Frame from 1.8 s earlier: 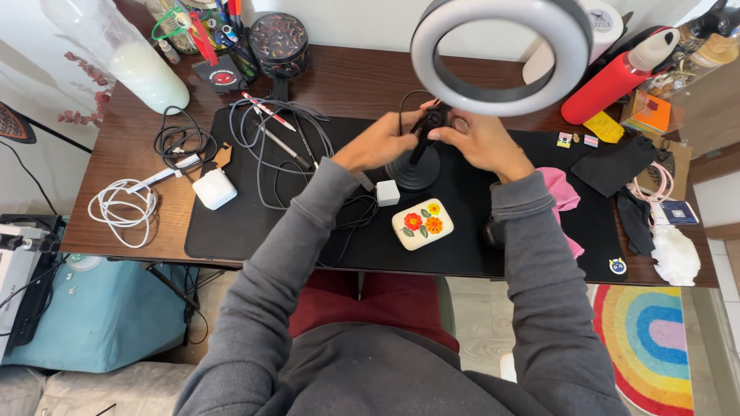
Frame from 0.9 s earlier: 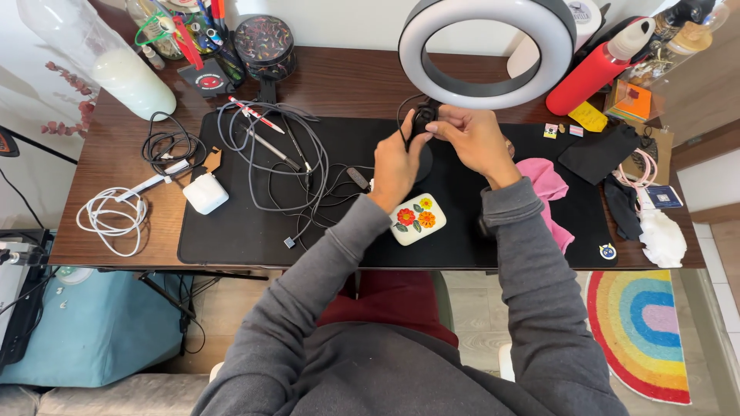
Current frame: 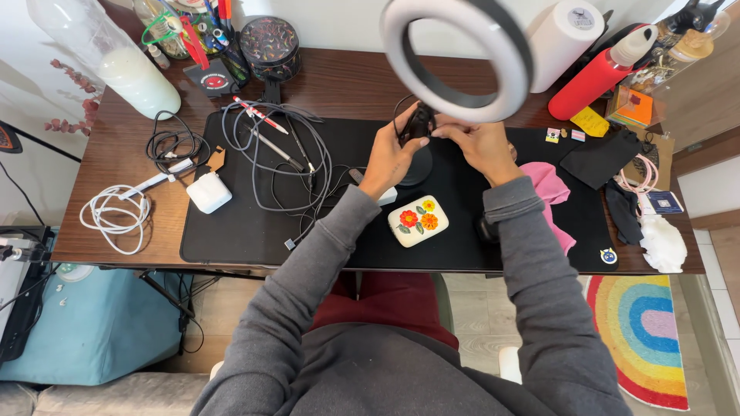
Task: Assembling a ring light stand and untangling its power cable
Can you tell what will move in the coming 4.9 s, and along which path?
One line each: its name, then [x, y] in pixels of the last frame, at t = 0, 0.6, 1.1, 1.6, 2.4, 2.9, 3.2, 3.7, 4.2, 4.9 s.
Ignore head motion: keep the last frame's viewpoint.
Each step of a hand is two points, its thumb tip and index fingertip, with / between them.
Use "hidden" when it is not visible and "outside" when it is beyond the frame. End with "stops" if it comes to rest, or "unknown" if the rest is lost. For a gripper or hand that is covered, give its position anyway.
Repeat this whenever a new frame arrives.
ring light on black stand: [423, 113] [428, 97] [431, 103] [430, 109] [436, 113] [440, 113] [436, 114] [438, 113] [438, 109] [433, 115]
left hand: [429, 135]/[420, 99] [417, 124]/[406, 84] [418, 131]/[418, 109] [419, 134]/[424, 83] [395, 22]/[405, 48] [374, 35]/[396, 54] [427, 26]/[432, 23] [410, 1]/[418, 33] [409, 103]/[368, 69] [412, 128]/[415, 111]
right hand: [429, 129]/[435, 121] [406, 122]/[420, 106] [408, 116]/[414, 108] [420, 127]/[441, 121] [424, 123]/[432, 108] [425, 122]/[430, 115] [424, 123]/[423, 119] [425, 123]/[427, 123] [424, 125]/[423, 109] [428, 137]/[428, 113]

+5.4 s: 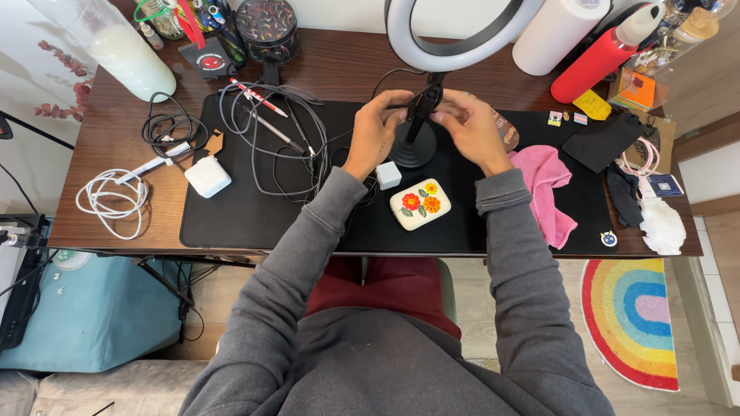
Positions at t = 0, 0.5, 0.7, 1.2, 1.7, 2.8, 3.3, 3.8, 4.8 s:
ring light on black stand: [430, 95] [430, 107] [430, 108] [430, 107] [434, 90] [427, 90] [426, 91] [429, 87] [427, 80]
left hand: [405, 108]/[412, 92] [414, 113]/[415, 102] [413, 114]/[407, 105] [425, 138]/[413, 116] [418, 128]/[413, 129] [434, 101]/[424, 75] [416, 92]/[429, 74] [421, 89]/[430, 74] [415, 87]/[419, 75]
right hand: [431, 115]/[430, 88] [414, 108]/[409, 117] [433, 119]/[414, 89] [425, 127]/[419, 107] [432, 116]/[428, 102] [428, 118]/[425, 124] [419, 123]/[421, 99] [433, 97]/[440, 84] [426, 95]/[433, 78]

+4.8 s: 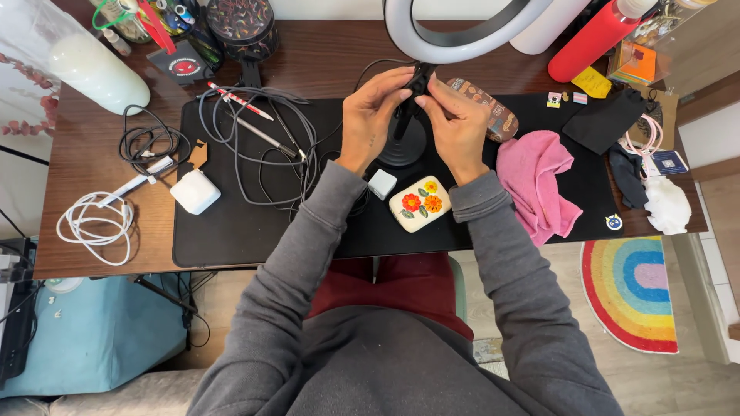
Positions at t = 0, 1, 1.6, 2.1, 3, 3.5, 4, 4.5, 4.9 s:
left hand: [409, 89]/[413, 77] [401, 95]/[409, 76] [395, 106]/[398, 105] [403, 114]/[407, 96] [424, 117]/[414, 100] [400, 122]/[409, 99] [398, 122]/[400, 105] [400, 124]/[401, 120] [410, 131]/[397, 107]
right hand: [420, 96]/[427, 78] [412, 110]/[431, 74] [419, 106]/[430, 75] [417, 108]/[428, 74] [410, 117]/[413, 99] [413, 114]/[422, 114] [413, 114]/[414, 99] stops

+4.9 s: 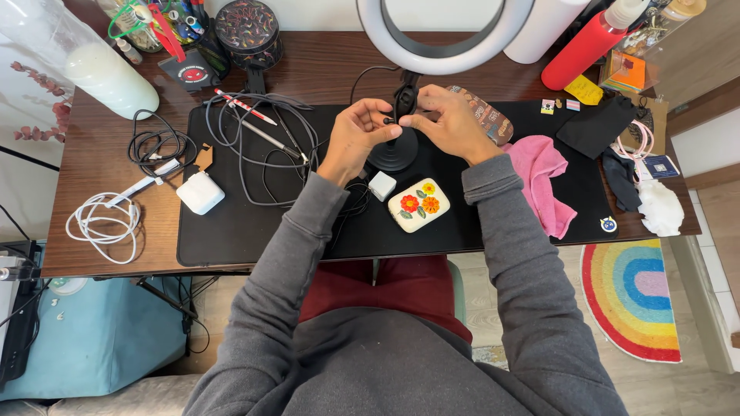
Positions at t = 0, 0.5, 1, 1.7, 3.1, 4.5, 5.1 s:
ring light on black stand: [407, 91] [406, 86] [407, 81] [408, 76] [406, 73] [400, 71] [395, 77]
pink cloth: [540, 185] [540, 185] [540, 185] [540, 185] [540, 185] [388, 131] [376, 128]
left hand: [402, 131]/[390, 108] [413, 121]/[387, 99] [404, 122]/[394, 65] [416, 89]/[404, 54] [343, 219]/[351, 205] [382, 155]/[353, 98] [378, 166]/[349, 91]
right hand: [404, 118]/[405, 105] [403, 114]/[406, 103] [403, 113]/[405, 103] [410, 107]/[407, 102] [464, 135]/[473, 93] [393, 146]/[394, 105] [375, 159]/[362, 91]

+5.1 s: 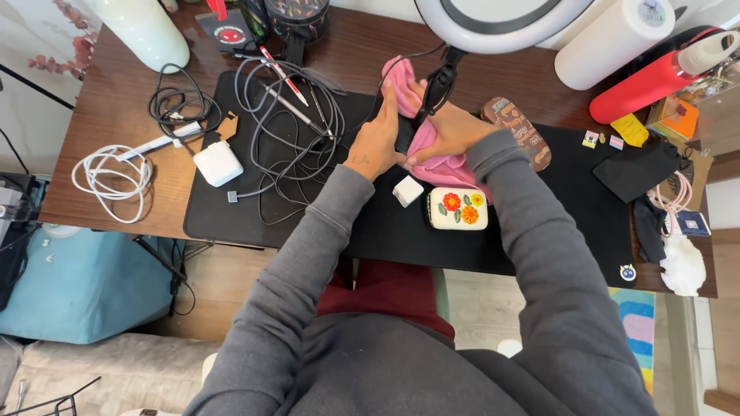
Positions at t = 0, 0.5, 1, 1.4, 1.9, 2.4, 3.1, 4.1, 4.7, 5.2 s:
ring light on black stand: [442, 79] [447, 75] [465, 71] stops
pink cloth: [425, 139] [420, 142] [460, 168] [523, 78] outside outside outside [405, 12] [453, 213] [331, 221]
round patterned tin: [298, 16] [298, 16] [298, 16] [298, 16] outside outside outside [217, 19] [301, 212] [330, 232]
round patterned tin lid: [297, 6] [297, 6] [297, 6] [297, 6] outside outside outside outside [280, 210] [323, 232]
left hand: [404, 168]/[390, 85] [396, 146]/[382, 92] [397, 181]/[399, 133] [300, 61]/[296, 32] [324, 53]/[315, 18] [305, 38]/outside [343, 36]/outside [266, 91]/outside [337, 255]/[265, 165] [352, 232]/[328, 184]
right hand: [406, 162]/[405, 87] [395, 161]/[402, 144] [470, 150]/[456, 138] [557, 25]/[521, 27] outside [317, 25]/[306, 16] [336, 22]/[335, 25] [443, 21]/[423, 17] [458, 129]/[462, 92] [314, 269]/[360, 192]

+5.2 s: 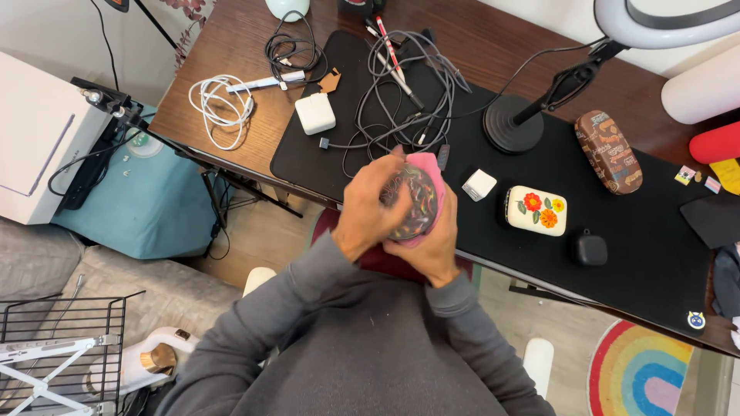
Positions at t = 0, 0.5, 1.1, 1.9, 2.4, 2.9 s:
pink cloth: [430, 191] [437, 211] [459, 191] [464, 208] [440, 231] [444, 228]
round patterned tin: [412, 205] [416, 197] [436, 205] [439, 216] [427, 190] [434, 187]
round patterned tin lid: [409, 202] [412, 191] [436, 201] [428, 181] [387, 180] [389, 178]
left hand: [423, 212]/[415, 160] [430, 225]/[414, 151] [452, 237]/[435, 164] [456, 203]/[417, 139] [381, 173]/[390, 142] [390, 183]/[397, 145]
right hand: [376, 239]/[440, 176] [401, 227]/[441, 193] [404, 226]/[459, 191] [397, 214]/[467, 188] [419, 225]/[463, 206] [398, 239]/[481, 194]

